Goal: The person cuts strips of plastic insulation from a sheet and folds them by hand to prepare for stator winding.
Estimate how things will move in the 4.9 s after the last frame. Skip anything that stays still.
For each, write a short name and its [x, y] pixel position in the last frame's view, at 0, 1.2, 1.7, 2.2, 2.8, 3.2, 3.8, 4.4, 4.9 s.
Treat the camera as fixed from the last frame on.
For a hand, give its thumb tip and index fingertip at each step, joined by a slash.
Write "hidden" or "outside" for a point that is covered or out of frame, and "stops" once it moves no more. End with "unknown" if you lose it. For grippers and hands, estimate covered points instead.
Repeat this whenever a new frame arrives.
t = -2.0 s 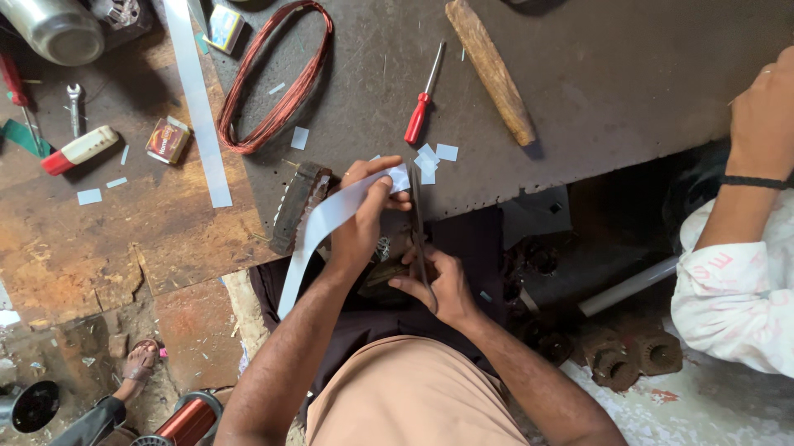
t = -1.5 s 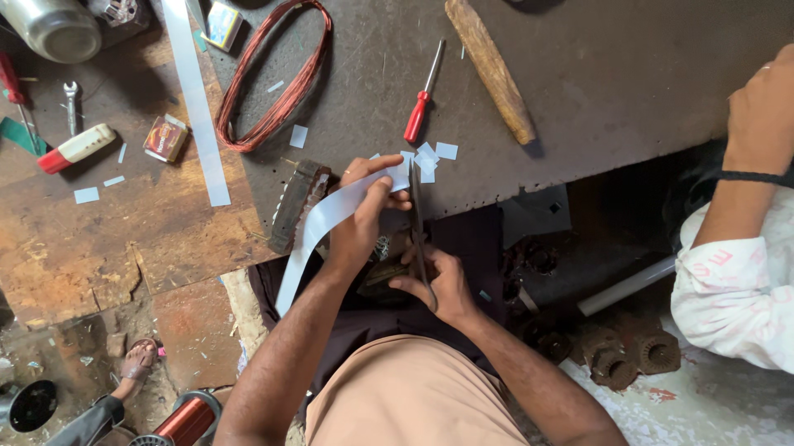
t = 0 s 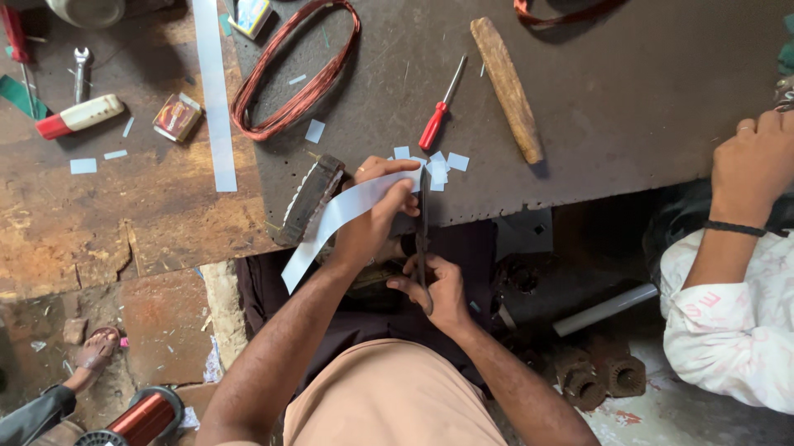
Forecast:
white insulation strip: [341, 208] [350, 208] [352, 205] [356, 203] [363, 205] [362, 196] [373, 193] [386, 190] [390, 189]

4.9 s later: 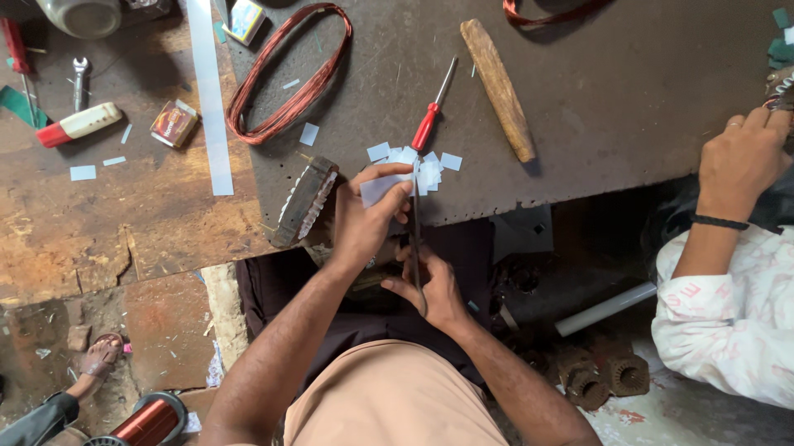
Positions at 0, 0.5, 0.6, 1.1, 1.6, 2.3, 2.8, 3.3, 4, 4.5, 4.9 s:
metal scissors: [416, 233] [415, 232] [415, 232] [414, 232] [414, 233] [413, 235] [413, 234] [479, 212] [501, 148] stops
white insulation strip: [382, 188] [385, 185] [387, 185] [391, 184] [400, 182] [402, 180] [401, 182] hidden hidden hidden hidden
left hand: [409, 186]/[411, 172] [401, 183]/[407, 168] [408, 187]/[410, 173] [407, 188]/[409, 174] [402, 186]/[406, 172] [403, 188]/[405, 172] [405, 189]/[407, 173] [400, 238]/[399, 222] [418, 198]/[413, 154] [409, 199]/[409, 160] [408, 197]/[415, 175]
right hand: [383, 284]/[402, 263] [384, 284]/[401, 263] [384, 281]/[405, 264] [382, 283]/[401, 264] [379, 283]/[399, 260] [379, 285]/[398, 265] [379, 284]/[400, 268] [456, 260]/[477, 217] [424, 219]/[428, 174] [425, 214]/[432, 172] [430, 195]/[418, 159]

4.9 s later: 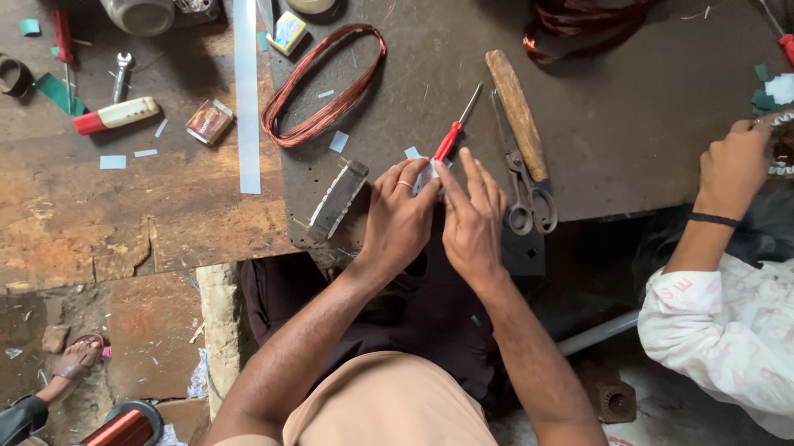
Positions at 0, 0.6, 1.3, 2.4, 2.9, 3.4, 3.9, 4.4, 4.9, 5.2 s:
small red screwdriver: [455, 129] [462, 100] stops
left hand: [429, 197]/[438, 176] [424, 192]/[426, 161] [422, 194]/[427, 177] [429, 191]/[434, 175] [432, 195]/[434, 187] [421, 214]/[420, 197] [432, 222]/[425, 182] [424, 211]/[415, 171] stops
right hand: [448, 196]/[442, 162] [445, 219]/[449, 186] [444, 213]/[449, 181] [462, 184]/[455, 162] [454, 166]/[452, 136] [461, 167]/[456, 152] [456, 162]/[448, 138] [447, 162]/[438, 144] [445, 170]/[443, 143] [438, 170]/[439, 142]

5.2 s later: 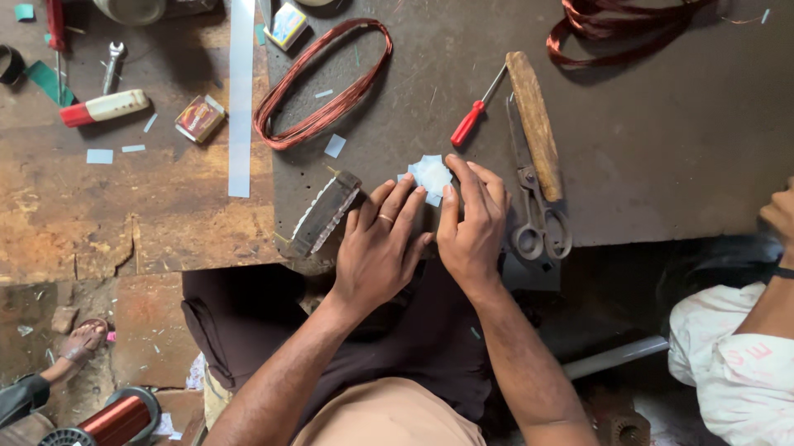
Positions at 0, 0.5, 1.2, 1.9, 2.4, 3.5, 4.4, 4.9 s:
metal scissors: [527, 180] [527, 180] [527, 180] [527, 180] [527, 180] [534, 226] [519, 262] [521, 163]
left hand: [427, 234]/[418, 189] [418, 232]/[411, 185] [407, 241]/[406, 216] [239, 177]/[215, 146] [253, 183]/[237, 157] [423, 222]/[422, 204] [409, 225]/[408, 196] [408, 226]/[409, 199]
right hand: [448, 189]/[450, 159] [470, 193]/[468, 173] [451, 186]/[447, 155] [435, 178]/[440, 151] [439, 178]/[444, 150] [518, 269]/[542, 250] [450, 284]/[463, 264] [473, 196]/[480, 196]

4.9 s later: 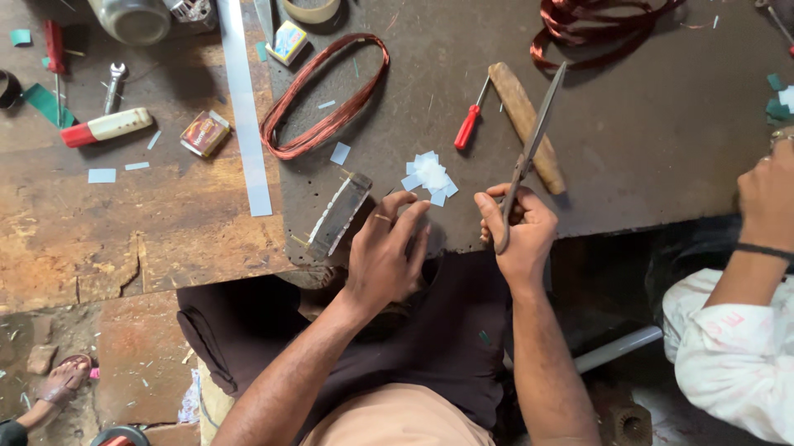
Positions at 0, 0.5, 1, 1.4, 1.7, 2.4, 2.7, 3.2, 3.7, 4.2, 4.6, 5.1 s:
metal scissors: [524, 165] [514, 166] [524, 162] [518, 164] [518, 163] [505, 175] [497, 181] stops
green insulation sheet: hidden hidden hidden [404, 74] [415, 59] [405, 42] [415, 113] stops
green insulation strip: hidden hidden hidden hidden hidden [422, 105] [417, 157] [473, 252] [467, 263] [463, 245] [449, 278] [448, 278]
left hand: [424, 229]/[425, 203] [455, 294]/[458, 268] [512, 366]/[550, 344] [396, 69]/[359, 14] [397, 104]/[396, 52] [398, 88]/[400, 51] [405, 138]/[409, 107] [454, 243]/[459, 207] [465, 318]/[452, 280] [429, 328]/[426, 317] [388, 318]/[383, 312] [363, 304]/[364, 298]
right hand: [482, 197]/[488, 197] [476, 199]/[483, 199] [485, 195]/[493, 193] [481, 195]/[487, 196] [484, 202]/[513, 171] [436, 117]/[458, 61] [472, 99]/[485, 77] [465, 285]/[487, 248] [477, 241]/[490, 227] [483, 181]/[491, 172] [527, 236]/[535, 216] [566, 252]/[561, 248]

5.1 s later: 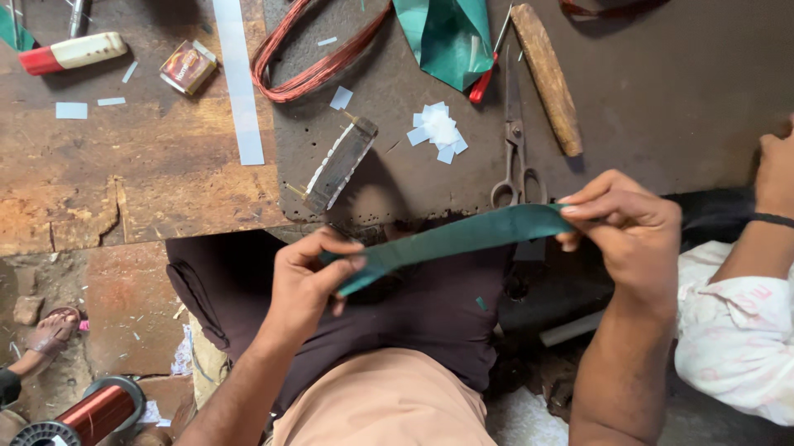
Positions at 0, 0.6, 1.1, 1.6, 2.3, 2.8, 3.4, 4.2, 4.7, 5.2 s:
green insulation strip: [449, 239] [428, 248] [416, 259] [415, 263] [423, 271] [425, 271] [429, 269] [431, 272] [431, 271] [432, 262]
left hand: [358, 262]/[359, 256] [429, 258]/[428, 244] [421, 240]/[424, 226] [419, 244]/[424, 234] [425, 251]/[428, 239] [428, 251]/[431, 242] [432, 253]/[434, 234] [434, 257]/[437, 237] [431, 251]/[436, 225] [430, 246]/[434, 230]
right hand: [576, 217]/[573, 213] [459, 230]/[462, 195] [440, 248]/[438, 235] [439, 259]/[439, 242] [446, 257]/[446, 247] [443, 257]/[448, 243] [449, 256]/[452, 235] [451, 255]/[450, 238] [452, 253]/[456, 239] [450, 253]/[457, 240]

